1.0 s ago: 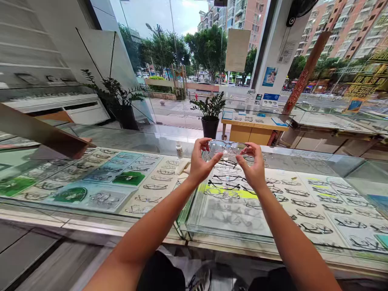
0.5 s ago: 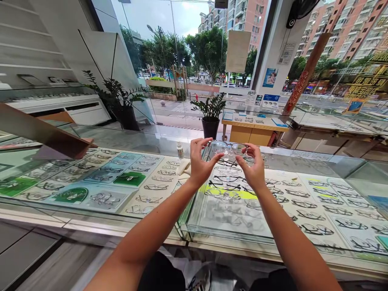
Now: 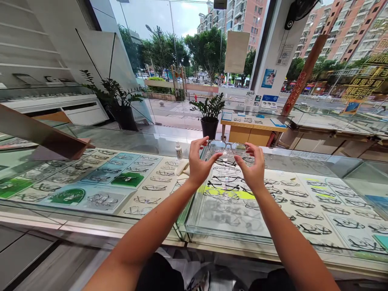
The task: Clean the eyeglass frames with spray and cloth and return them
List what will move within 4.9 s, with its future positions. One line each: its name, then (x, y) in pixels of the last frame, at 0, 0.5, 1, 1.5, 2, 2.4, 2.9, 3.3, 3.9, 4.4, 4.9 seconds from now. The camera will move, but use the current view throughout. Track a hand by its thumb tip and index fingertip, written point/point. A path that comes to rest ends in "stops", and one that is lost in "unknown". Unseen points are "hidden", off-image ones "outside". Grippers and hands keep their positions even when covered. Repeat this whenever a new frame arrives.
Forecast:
left hand: (222, 153)/(209, 138) (221, 153)/(209, 141) (222, 153)/(208, 141) (221, 153)/(209, 141) (222, 153)/(209, 140) (221, 153)/(209, 140) (222, 154)/(209, 140) (221, 152)/(211, 140) (221, 155)/(206, 141) (221, 155)/(211, 139) (227, 163)/(224, 143)
right hand: (235, 156)/(244, 144) (236, 155)/(246, 145) (236, 155)/(244, 147) (236, 155)/(246, 146) (236, 156)/(246, 146) (235, 155)/(244, 147) (235, 156)/(244, 147) (236, 156)/(246, 145) (248, 152)/(246, 142) (247, 150)/(241, 148) (235, 158)/(233, 158)

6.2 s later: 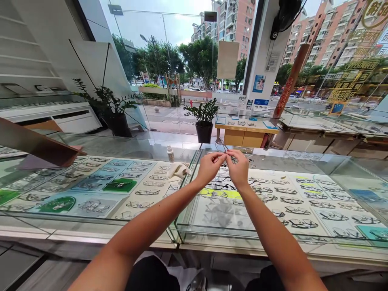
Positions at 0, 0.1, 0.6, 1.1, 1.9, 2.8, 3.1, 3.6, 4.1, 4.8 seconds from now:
blue-gray thin-rimmed eyeglasses: (223, 152) (227, 150) (254, 162) (255, 163) (240, 156) stops
rose-gold round wire eyeglasses: hidden hidden hidden hidden (246, 158) (223, 149) (210, 150) (212, 152) (215, 153) (223, 156)
left hand: (227, 155)/(227, 157) (229, 151)/(228, 155) (246, 165)/(245, 166) (244, 171)/(245, 171) (242, 164)/(243, 164) (225, 148)/(221, 152) (211, 153)/(208, 157) (212, 153)/(209, 157) (215, 156)/(213, 159) (217, 160)/(217, 162)
right hand: (226, 154)/(224, 154) (228, 154)/(224, 152) (284, 140)/(276, 151) (275, 141)/(267, 150) (270, 139)/(272, 156) (251, 142)/(255, 159) (222, 158)/(229, 169) (223, 160)/(223, 150) (221, 161)/(221, 147) (213, 166)/(216, 162)

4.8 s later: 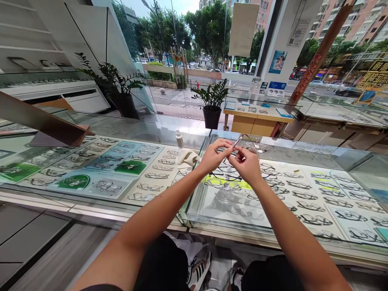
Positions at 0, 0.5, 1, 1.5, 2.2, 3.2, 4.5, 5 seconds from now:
rose-gold round wire eyeglasses: (239, 145) (235, 144) (234, 146) (242, 146) (249, 150) (248, 147) (234, 153) (234, 157)
small white spray bottle: (179, 139) (179, 139) (179, 139) (179, 139) (177, 131) (183, 131) (219, 150) (220, 152)
left hand: (234, 149)/(232, 152) (230, 145)/(229, 147) (231, 148)/(228, 153) (233, 152)/(232, 154) (181, 123)/(183, 125) (192, 131)/(189, 129) (224, 140)/(221, 157) (226, 145)/(222, 161)
right hand: (228, 155)/(230, 151) (237, 151)/(236, 147) (239, 151)/(239, 147) (227, 159)/(228, 155) (236, 151)/(236, 154) (238, 149)/(233, 153) (231, 155)/(225, 161) (227, 160)/(223, 170)

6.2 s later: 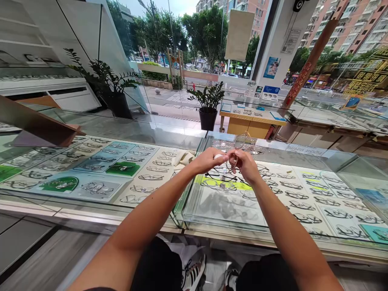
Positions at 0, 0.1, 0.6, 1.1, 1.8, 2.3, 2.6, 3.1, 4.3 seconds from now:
rose-gold round wire eyeglasses: (238, 152) (238, 152) (240, 152) (240, 151) (241, 151) (239, 151) (238, 152) (232, 155) (228, 157)
small white spray bottle: (218, 158) (218, 158) (180, 133) (173, 141) stops
beige cleaning cloth: (183, 158) (183, 158) (183, 158) (183, 158) (183, 158) (187, 157) (195, 147) (204, 156) (218, 162)
left hand: (229, 158)/(215, 164) (229, 158)/(216, 164) (185, 130)/(184, 133) (179, 141)/(175, 138) (197, 151)/(197, 146) (194, 150)/(194, 151) (198, 135)/(196, 139) (213, 133)/(209, 137) (229, 150)/(225, 146)
right hand: (233, 151)/(226, 159) (234, 151)/(226, 159) (237, 150)/(228, 156) (237, 150)/(229, 156) (237, 150)/(228, 156) (237, 150)/(228, 157) (235, 151)/(227, 157) (229, 156)/(219, 165) (224, 161)/(219, 174)

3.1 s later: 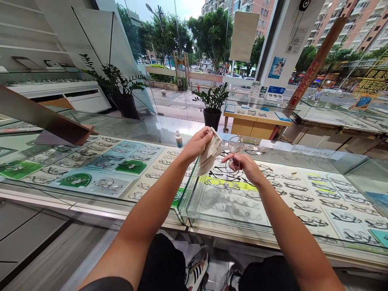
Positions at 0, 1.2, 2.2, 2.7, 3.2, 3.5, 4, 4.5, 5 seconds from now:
rose-gold round wire eyeglasses: (235, 154) (232, 156) (230, 152) (230, 152) (230, 152) (230, 152) (230, 152) (232, 151) (242, 141)
beige cleaning cloth: (209, 152) (221, 160) (230, 144) (228, 145) (231, 144) (232, 145) (228, 144) (230, 145) (231, 154)
left hand: (217, 133)/(213, 136) (232, 149)/(228, 146) (230, 144)/(223, 144) (230, 146)/(221, 143) (232, 150)/(224, 144) (235, 151)/(232, 146) (232, 151)/(231, 145) (225, 137)/(230, 142) (228, 140)/(227, 151)
right hand: (233, 155)/(222, 164) (227, 160)/(223, 172) (231, 153)/(226, 161) (233, 154)/(229, 157) (233, 153)/(230, 158) (231, 155)/(229, 159) (232, 153)/(231, 157) (235, 151)/(233, 155) (246, 145)/(242, 145)

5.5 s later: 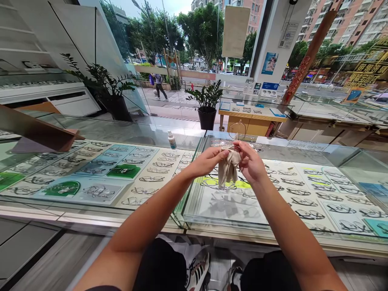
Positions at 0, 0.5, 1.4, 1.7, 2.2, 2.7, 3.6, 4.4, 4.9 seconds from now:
rose-gold round wire eyeglasses: (236, 141) (233, 144) (244, 139) (250, 134) (242, 138) (233, 148) (233, 152) (223, 138) (227, 136)
beige cleaning cloth: (229, 167) (226, 166) (217, 155) (192, 156) (186, 163) (172, 163) stops
left hand: (230, 152)/(229, 162) (239, 160)/(238, 151) (214, 134)/(216, 144) (186, 115)/(192, 128) (198, 139)/(195, 144) (230, 161)/(222, 125) (230, 161)/(219, 140) (218, 143)/(205, 129) (220, 143)/(208, 129)
right hand: (239, 143)/(234, 143) (234, 145)/(228, 146) (249, 138)/(245, 136) (254, 135)/(248, 134) (246, 141)/(243, 143) (238, 153)/(237, 157) (247, 144)/(234, 155) (234, 148)/(244, 138) (236, 146)/(247, 135)

